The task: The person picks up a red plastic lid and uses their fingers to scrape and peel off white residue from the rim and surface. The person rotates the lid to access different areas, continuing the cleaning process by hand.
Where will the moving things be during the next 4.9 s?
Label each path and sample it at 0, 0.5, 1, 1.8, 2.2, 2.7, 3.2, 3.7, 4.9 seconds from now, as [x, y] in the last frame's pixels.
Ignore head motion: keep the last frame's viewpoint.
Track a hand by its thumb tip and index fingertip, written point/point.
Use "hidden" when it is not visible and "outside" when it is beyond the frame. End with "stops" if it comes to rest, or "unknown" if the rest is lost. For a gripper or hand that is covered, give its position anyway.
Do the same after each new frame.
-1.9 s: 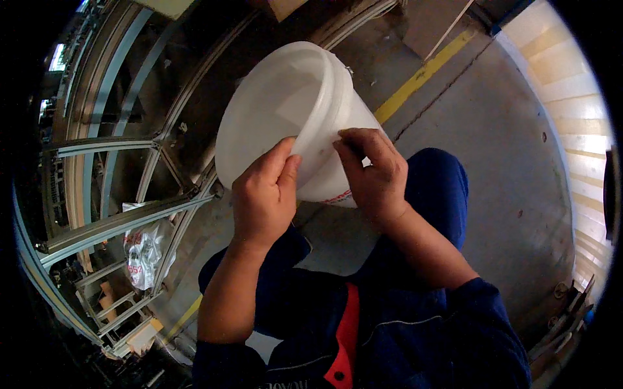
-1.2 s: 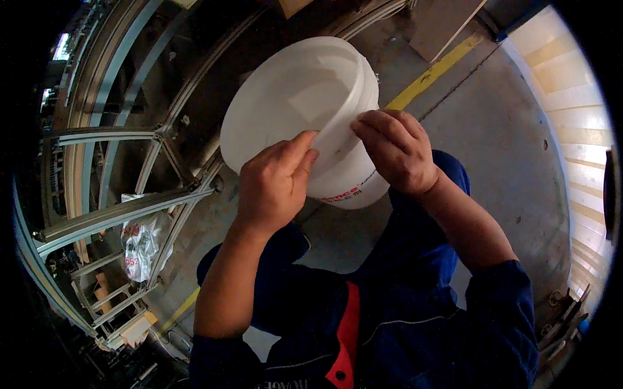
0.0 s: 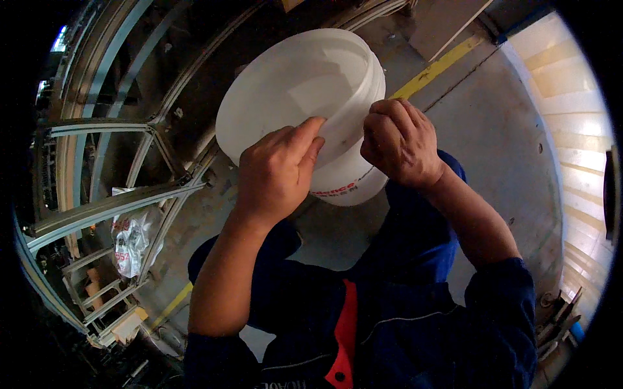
white plastic bucket: [307, 111] [308, 110] [306, 109] [307, 107] [303, 112] [289, 110] [305, 130] [305, 132] [314, 154]
left hand: [319, 143]/[320, 119] [312, 138]/[311, 119] [296, 132]/[293, 114] [289, 150]/[276, 120] [297, 183]/[280, 159] [313, 180]/[294, 167] [355, 198]/[350, 191] [231, 137]/[213, 123] [195, 178]/[189, 135]
right hand: [371, 132]/[368, 120] [413, 120]/[417, 112] [347, 122]/[348, 127] [367, 97]/[369, 95] [375, 96]/[374, 93] [374, 102]/[364, 89] [375, 114]/[372, 101] [377, 107]/[377, 105] [443, 172]/[439, 139]

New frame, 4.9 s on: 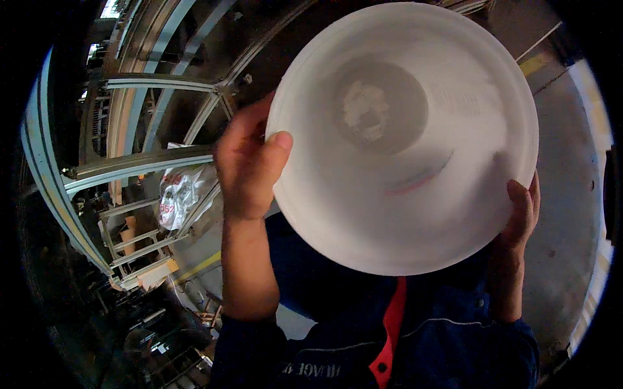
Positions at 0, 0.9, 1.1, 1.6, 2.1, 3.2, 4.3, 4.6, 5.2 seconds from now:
white plastic bucket: [399, 138] [409, 95] [408, 93] [419, 89] stops
red plastic lid: hidden hidden hidden hidden hidden [396, 133] [408, 172] [379, 173] [350, 220]
left hand: [283, 137]/[278, 93] [337, 82]/[339, 78] [340, 87]/[342, 81] [350, 79]/[346, 74] [355, 69]/[333, 52] [270, 122]/[268, 101] [337, 147]/[326, 123] [354, 157]/[347, 131] [334, 187]/[333, 147]
right hand: [514, 183]/[513, 150] [481, 106]/[480, 108] [477, 102]/[476, 104] [478, 15]/[487, 3] unknown

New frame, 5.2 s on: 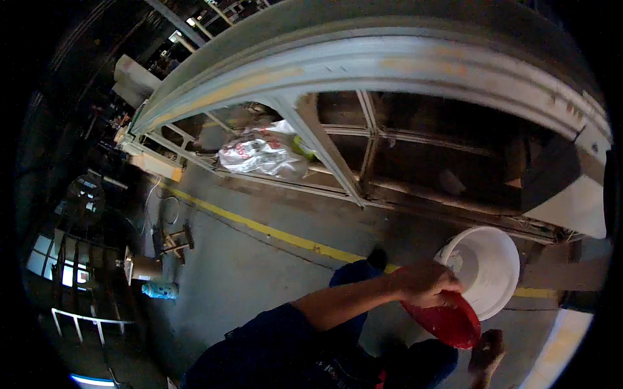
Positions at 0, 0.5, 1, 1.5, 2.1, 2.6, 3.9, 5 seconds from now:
red plastic lid: [444, 317] outside [162, 327] [129, 257] [123, 216] [148, 239] [178, 269] [171, 272]
left hand: [448, 304]/[458, 292] outside [108, 324]/[106, 313] [103, 252]/[106, 244] [114, 209]/[116, 203] [125, 240]/[126, 240] [170, 266]/[175, 267] [161, 266]/[166, 268]
right hand: [482, 339]/[483, 338] outside [126, 333]/[120, 327] [115, 246]/[113, 242] [121, 230]/[123, 231] [129, 269]/[131, 271] [168, 290]/[169, 291] [156, 293]/[158, 293]

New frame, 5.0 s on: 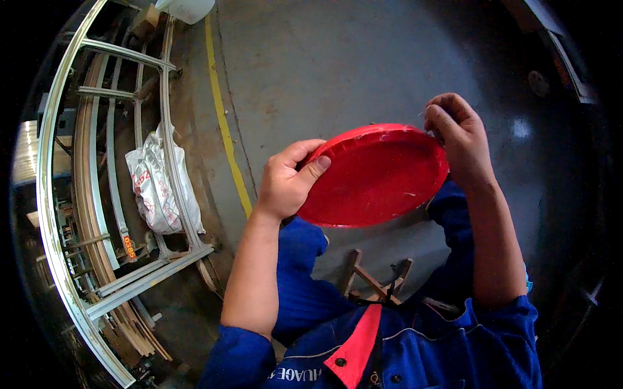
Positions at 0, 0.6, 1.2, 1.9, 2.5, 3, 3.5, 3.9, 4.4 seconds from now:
red plastic lid: [372, 176] [377, 131] [384, 132] [384, 145] [387, 147] [382, 167] [378, 144] [382, 139] [389, 143]
left hand: [326, 157]/[327, 145] [356, 158]/[349, 138] [363, 163]/[358, 143] [369, 179]/[371, 140] [364, 178]/[372, 141] [361, 173]/[366, 139] [363, 173]/[363, 136] [367, 173]/[370, 137] [384, 165]/[374, 126]
right hand: [431, 105]/[428, 108] [396, 133]/[385, 132] [397, 129]/[389, 136] [388, 144]/[387, 147] [410, 139]/[405, 142] [413, 139]/[409, 144] [401, 131]/[398, 133] [395, 130]/[389, 136] [385, 153]/[385, 152]

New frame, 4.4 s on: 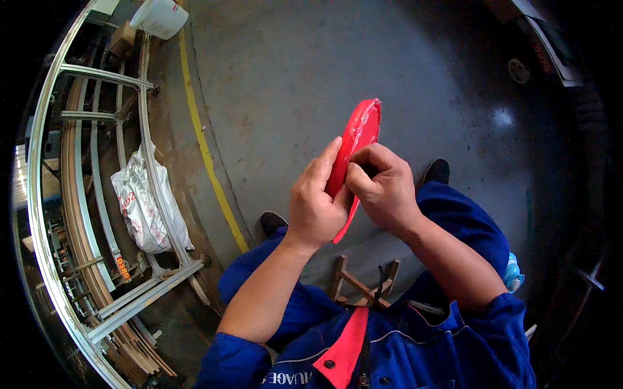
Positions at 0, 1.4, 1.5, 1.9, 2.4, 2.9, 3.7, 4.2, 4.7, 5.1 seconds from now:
red plastic lid: [354, 156] [348, 186] [348, 183] [350, 177] [343, 148] [333, 175] [362, 177] [364, 180] [362, 179] [356, 181]
left hand: [351, 178]/[337, 140] [337, 169]/[324, 142] [336, 170]/[323, 141] [338, 176]/[325, 142] [339, 173]/[328, 137] [306, 162]/[296, 125] [354, 193]/[332, 130] [359, 191]/[340, 138] [351, 175]/[336, 135] [350, 176]/[334, 136]
right hand: [351, 166]/[351, 165] [341, 164]/[345, 165] [337, 162]/[342, 163] [337, 163]/[340, 167] [348, 164]/[359, 162] [359, 152]/[359, 152] [347, 160]/[354, 151] [355, 159]/[366, 156] [365, 148]/[376, 146] [359, 160]/[367, 152]

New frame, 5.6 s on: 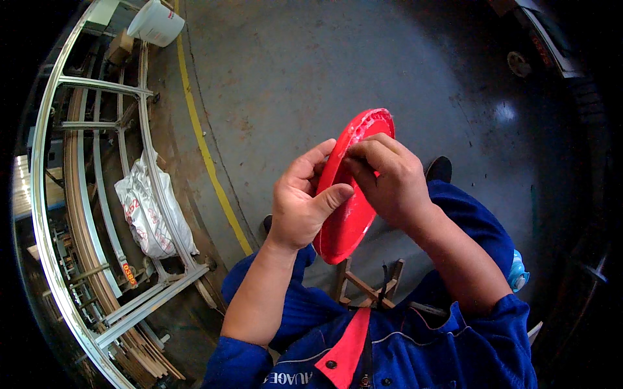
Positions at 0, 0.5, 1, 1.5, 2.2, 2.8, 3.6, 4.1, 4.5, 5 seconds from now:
red plastic lid: [353, 186] [358, 193] [351, 196] [350, 153] [333, 174] [303, 140] [312, 147] [346, 153] [348, 144] [354, 185]
left hand: [348, 186]/[333, 143] [351, 184]/[338, 144] [351, 183]/[337, 145] [360, 193]/[338, 145] [322, 168]/[310, 135] [340, 174]/[334, 137] [347, 179]/[339, 138] [349, 180]/[334, 142] [342, 181]/[333, 141] [345, 181]/[339, 145]
right hand: [350, 165]/[356, 152] [355, 164]/[365, 158] [356, 162]/[366, 158] [366, 154]/[376, 154] [389, 143]/[401, 148] [355, 162]/[352, 158] [364, 157]/[363, 157] [353, 151]/[351, 156] [354, 150]/[355, 153] [366, 149]/[377, 153]

